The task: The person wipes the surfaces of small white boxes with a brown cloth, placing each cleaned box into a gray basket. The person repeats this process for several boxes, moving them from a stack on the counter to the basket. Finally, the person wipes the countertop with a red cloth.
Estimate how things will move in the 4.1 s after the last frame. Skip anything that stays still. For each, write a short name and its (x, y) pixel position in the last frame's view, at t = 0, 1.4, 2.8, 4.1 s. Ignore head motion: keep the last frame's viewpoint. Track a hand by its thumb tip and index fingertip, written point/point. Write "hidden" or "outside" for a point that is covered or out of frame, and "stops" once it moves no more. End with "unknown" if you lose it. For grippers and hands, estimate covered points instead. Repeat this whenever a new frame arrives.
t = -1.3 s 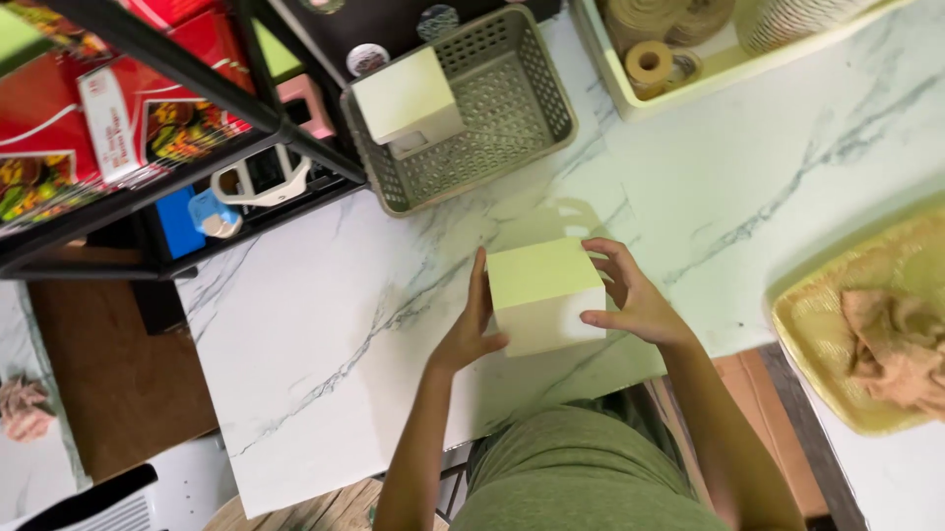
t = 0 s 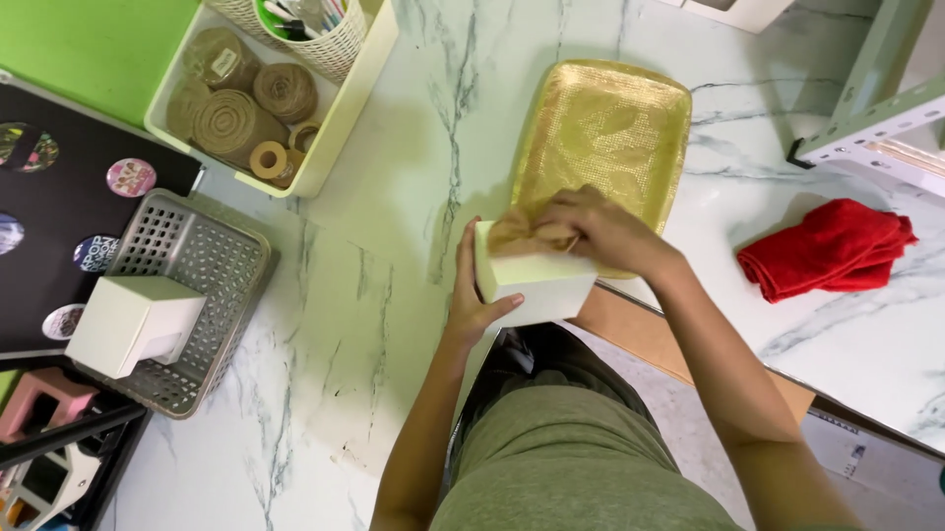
small white box: (534, 276) (463, 258) (158, 379) (157, 377)
brown cloth: (529, 235) (553, 223) (525, 231) (525, 231)
left hand: (520, 300)/(471, 219) (443, 285)/(396, 222) (119, 414)/(134, 399) (128, 402)/(91, 408)
right hand: (568, 256)/(536, 227) (553, 254)/(542, 209) (154, 364)/(150, 328) (143, 349)/(131, 320)

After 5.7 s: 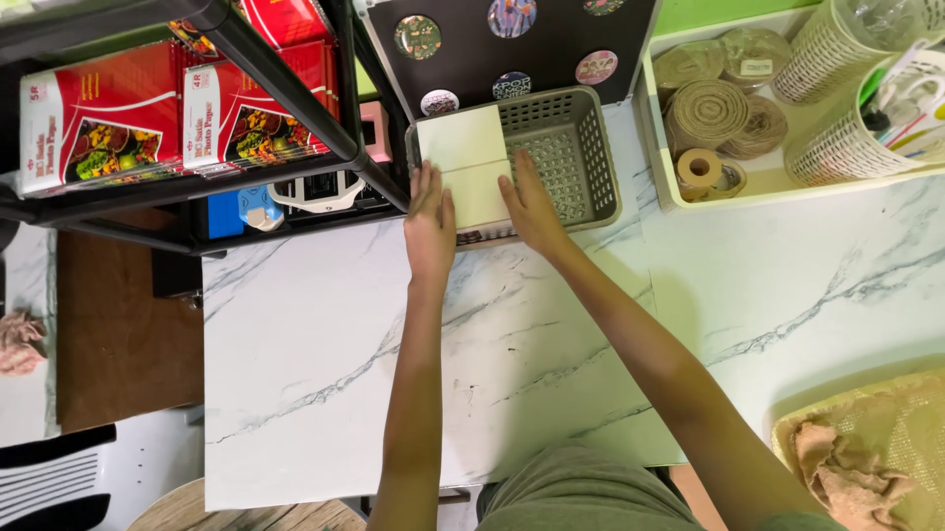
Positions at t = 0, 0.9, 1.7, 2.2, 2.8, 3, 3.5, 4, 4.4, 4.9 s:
brown cloth: (849, 476) (830, 456) (889, 481) (889, 481) (889, 481) (888, 457) outside outside outside outside
left hand: (445, 191)/(434, 166) (794, 389)/(815, 385) outside outside outside outside outside outside (935, 496)/outside outside
right hand: (503, 178)/(517, 149) (816, 462)/(874, 423) outside outside outside (865, 500)/(907, 466) outside outside outside outside

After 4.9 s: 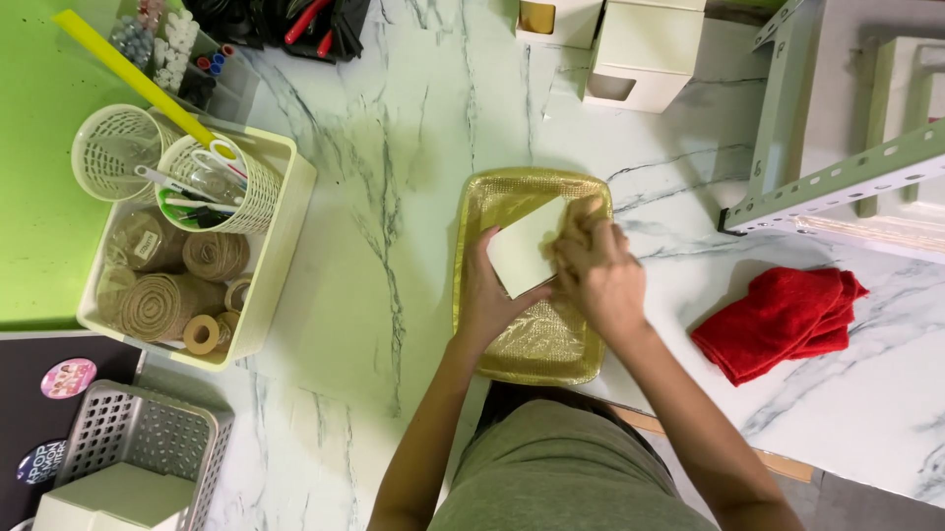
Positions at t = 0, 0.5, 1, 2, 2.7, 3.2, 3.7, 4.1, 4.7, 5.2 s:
small white box with silver roll: (527, 248) (526, 249) (534, 243) (537, 263) (551, 288) (558, 336) (558, 339) (508, 315) (495, 335) (498, 339)
brown cloth: (579, 229) (559, 238) (558, 258) (588, 227) (594, 243) (541, 279) (575, 279) (584, 265) (524, 296) (524, 296)
left hand: (549, 294)/(494, 227) (543, 284)/(498, 228) (538, 285)/(494, 228) (523, 264)/(492, 245) (543, 330)/(509, 252) (522, 373)/(550, 317) (518, 362)/(546, 345) (483, 369)/(494, 328) (488, 374)/(506, 361) (486, 372)/(511, 357)
right hand: (558, 254)/(563, 245) (555, 275)/(550, 258) (528, 302)/(529, 288) (588, 260)/(590, 235) (597, 238)/(589, 226) (560, 301)/(542, 285) (546, 274)/(537, 284) (581, 258)/(569, 253) (555, 338)/(536, 325) (533, 338)/(525, 329)

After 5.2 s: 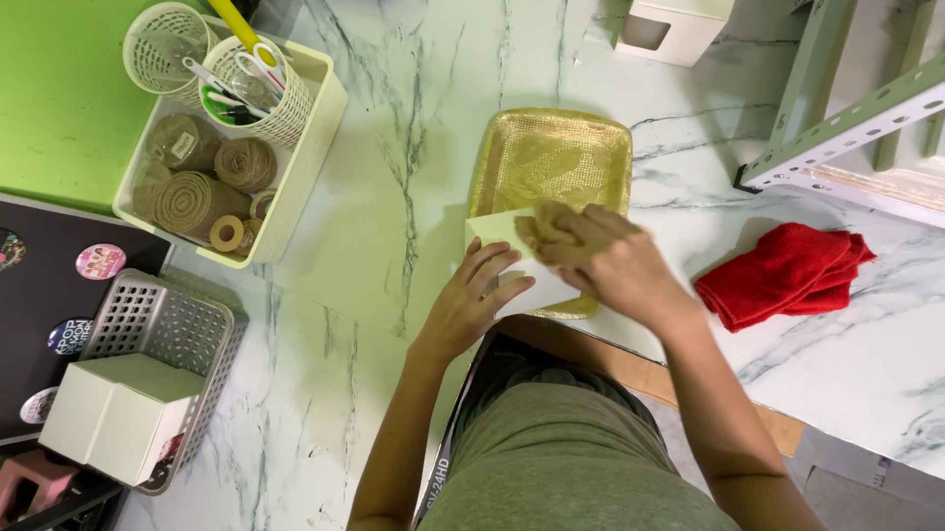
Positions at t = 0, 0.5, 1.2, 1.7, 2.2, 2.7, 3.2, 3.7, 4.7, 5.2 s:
small white box with silver roll: (520, 263) (512, 265) (518, 267) (492, 277) (468, 279) (350, 325) (72, 358) (49, 348) (77, 346) (103, 348)
brown cloth: (549, 229) (540, 232) (569, 226) (515, 229) (565, 227) (536, 243) stops
left hand: (504, 295)/(531, 279) (517, 296)/(535, 281) (508, 303)/(526, 289) (488, 313)/(506, 302) (457, 322)/(454, 304) (345, 379)/(284, 367) (69, 425)/outside (25, 410)/outside (42, 409)/outside (60, 403)/outside
right hand: (556, 262)/(548, 250) (549, 276)/(536, 248) (583, 250)/(555, 229) (518, 259)/(498, 249) (550, 250)/(537, 226) (375, 356)/(299, 286) (72, 387)/outside (48, 356)/outside (88, 343)/outside (94, 373)/outside

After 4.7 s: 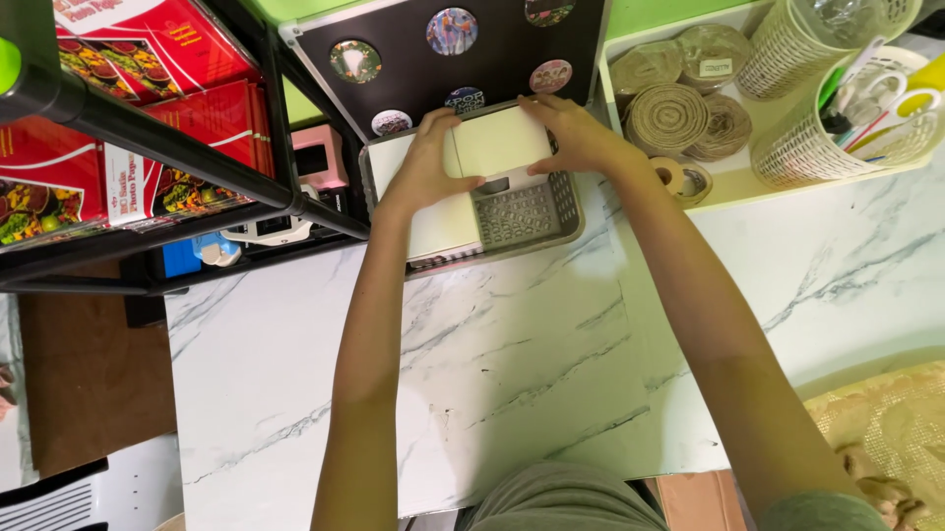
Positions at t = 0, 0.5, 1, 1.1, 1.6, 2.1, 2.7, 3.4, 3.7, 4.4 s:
small white box with silver roll: (499, 148) (503, 167) stops
small white box with gold roll: outside outside outside outside outside outside outside (895, 445) (876, 460) (894, 484)
brown cloth: (881, 494) (881, 494) (881, 494) (881, 494) outside outside outside outside outside outside
left hand: (480, 183)/(459, 120) (510, 205)/(490, 142) (670, 405)/(693, 371) (707, 433)/(730, 404) outside/(940, 530) outside outside (916, 483)/(944, 389) (902, 511)/(896, 408) outside/(924, 465)
right hand: (535, 172)/(521, 96) (549, 216)/(566, 127) (739, 421)/(773, 374) (781, 469)/(826, 430) outside outside outside outside outside outside

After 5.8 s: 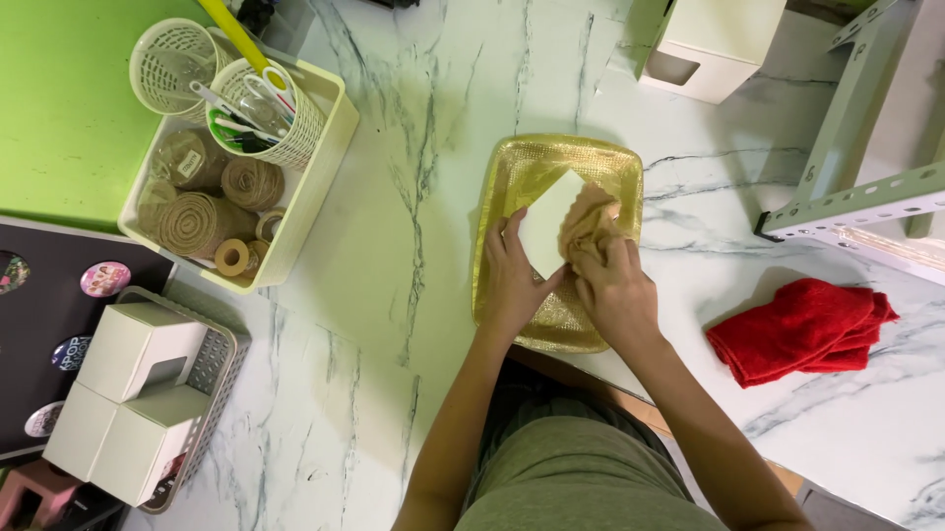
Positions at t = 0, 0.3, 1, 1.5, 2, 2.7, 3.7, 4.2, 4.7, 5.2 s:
small white box with gold roll: (552, 224) (554, 223) (559, 219) (552, 216) (516, 213) (535, 223) (533, 213) (540, 244) (521, 261) (535, 274)
brown cloth: (589, 226) (592, 221) (574, 231) (590, 235) (557, 239) (591, 238) (550, 261) (563, 236) (592, 237) (588, 241)
left hand: (566, 270)/(518, 207) (568, 271)/(521, 207) (564, 271)/(514, 209) (565, 261)/(508, 203) (472, 219)/(462, 206) (513, 239)/(503, 227) (473, 233)/(481, 228) (480, 251)/(533, 248) (459, 271)/(505, 258) (529, 323)/(494, 254)
right hand: (579, 274)/(577, 256) (573, 264)/(580, 250) (569, 255)/(570, 239) (600, 232)/(603, 228) (566, 270)/(562, 253) (538, 252)/(534, 244) (543, 296)/(542, 283) (568, 275)/(566, 255) (603, 231)/(603, 206) (594, 261)/(587, 240)

